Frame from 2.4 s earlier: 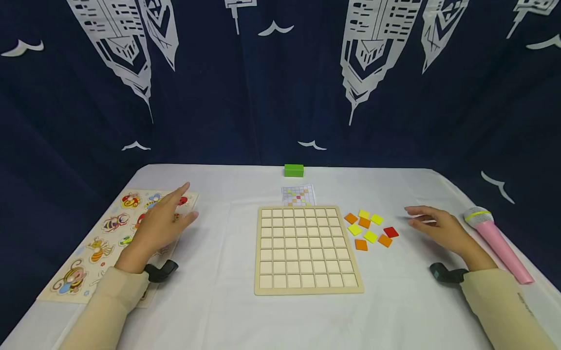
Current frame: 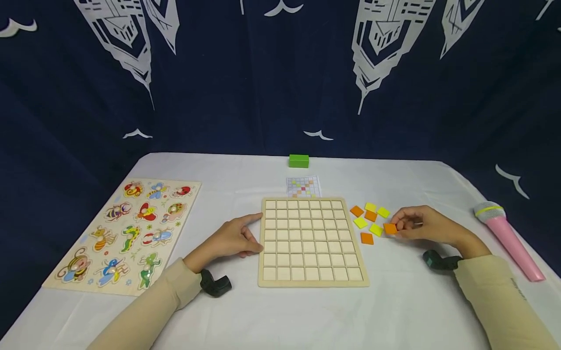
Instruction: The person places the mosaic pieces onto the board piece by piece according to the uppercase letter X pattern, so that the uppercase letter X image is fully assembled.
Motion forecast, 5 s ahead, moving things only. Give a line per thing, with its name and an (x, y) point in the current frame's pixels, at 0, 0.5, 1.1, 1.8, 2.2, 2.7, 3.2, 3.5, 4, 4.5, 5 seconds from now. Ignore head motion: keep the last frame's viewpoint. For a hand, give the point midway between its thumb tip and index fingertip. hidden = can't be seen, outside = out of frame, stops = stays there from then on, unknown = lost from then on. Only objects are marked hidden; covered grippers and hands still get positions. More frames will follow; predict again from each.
orange square mosaic tile: (390, 229) (378, 222) (355, 219) (331, 210) (320, 207) (303, 206) (289, 208) (284, 210) stops
right hand: (400, 231) (386, 225) (366, 220) (341, 211) (329, 207) (313, 207) (297, 209) (293, 210) (290, 212) (290, 214) (297, 209)

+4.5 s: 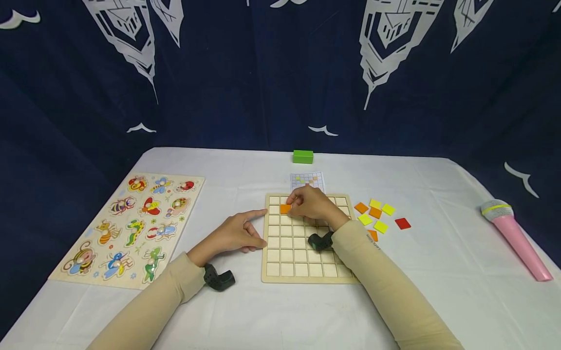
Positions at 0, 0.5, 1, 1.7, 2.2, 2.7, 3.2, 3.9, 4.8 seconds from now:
yellow square mosaic tile: (381, 227) (381, 227) (381, 227) (381, 227) (381, 227) (381, 227) (382, 228) (380, 226) (360, 208)
right hand: (294, 211) (301, 206) (328, 208) (371, 202) (387, 208) (391, 224) (390, 227) (389, 227) (371, 210)

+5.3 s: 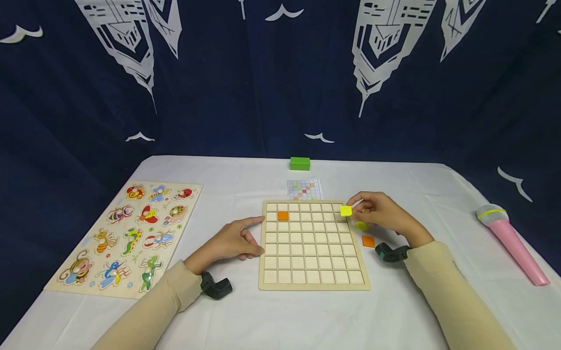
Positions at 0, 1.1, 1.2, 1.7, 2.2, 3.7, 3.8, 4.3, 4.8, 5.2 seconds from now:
yellow square mosaic tile: (345, 211) (328, 215) stops
orange square mosaic tile: (368, 241) (368, 241) (368, 241) (368, 241) (368, 241) (368, 241) (368, 242) (367, 242) (364, 231) (353, 226)
right hand: (356, 212) (337, 215) (337, 215) (337, 216) (344, 216) (377, 241) (377, 241) (379, 244) (374, 233) (363, 228)

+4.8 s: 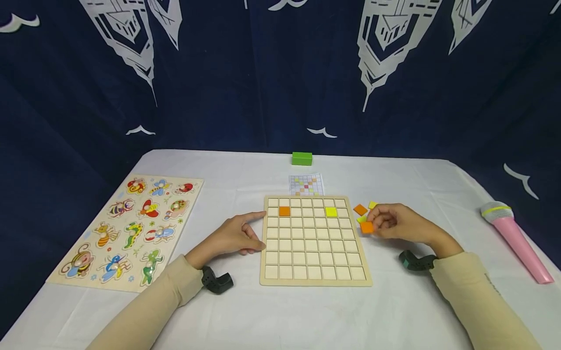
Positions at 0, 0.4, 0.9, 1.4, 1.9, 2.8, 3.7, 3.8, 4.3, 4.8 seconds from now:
orange square mosaic tile: (366, 227) (355, 223) (334, 222) (316, 219) (304, 220) (296, 221) stops
right hand: (377, 230) (366, 225) (344, 223) (325, 220) (312, 220) (307, 223) (324, 211) (330, 209) (360, 202) (372, 216)

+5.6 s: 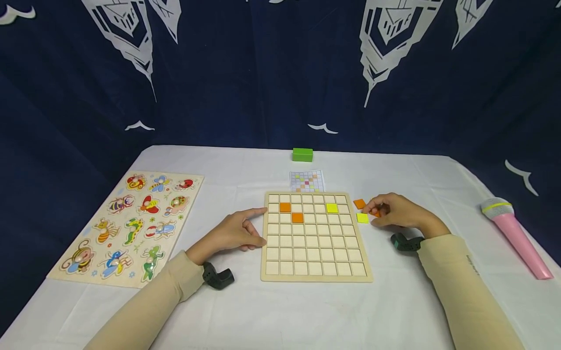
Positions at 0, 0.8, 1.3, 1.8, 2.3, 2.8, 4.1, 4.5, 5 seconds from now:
yellow square mosaic tile: (363, 218) (361, 215) (347, 213) (335, 216) (325, 216) stops
right hand: (374, 219) (371, 218) (357, 215) (345, 218) (335, 218) (329, 219) (364, 208) (390, 202) (409, 213)

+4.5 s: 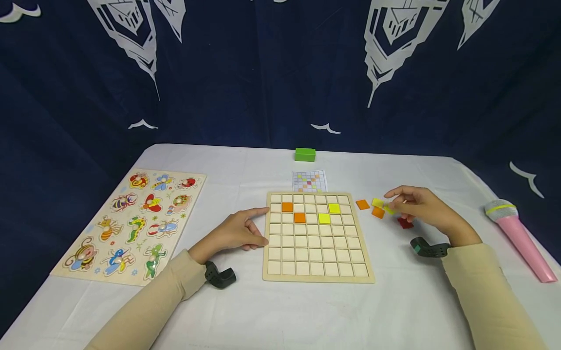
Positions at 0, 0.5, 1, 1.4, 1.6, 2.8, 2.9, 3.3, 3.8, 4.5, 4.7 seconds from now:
red square mosaic tile: (405, 223) (405, 223) (405, 223) (404, 223) (403, 221) (364, 215) (361, 216) (347, 221) (329, 226) (316, 230) (313, 230)
right hand: (393, 203) (412, 214) (414, 223) (415, 225) (414, 223) (375, 218) (372, 219) (358, 224) (339, 227) (326, 230) (324, 231)

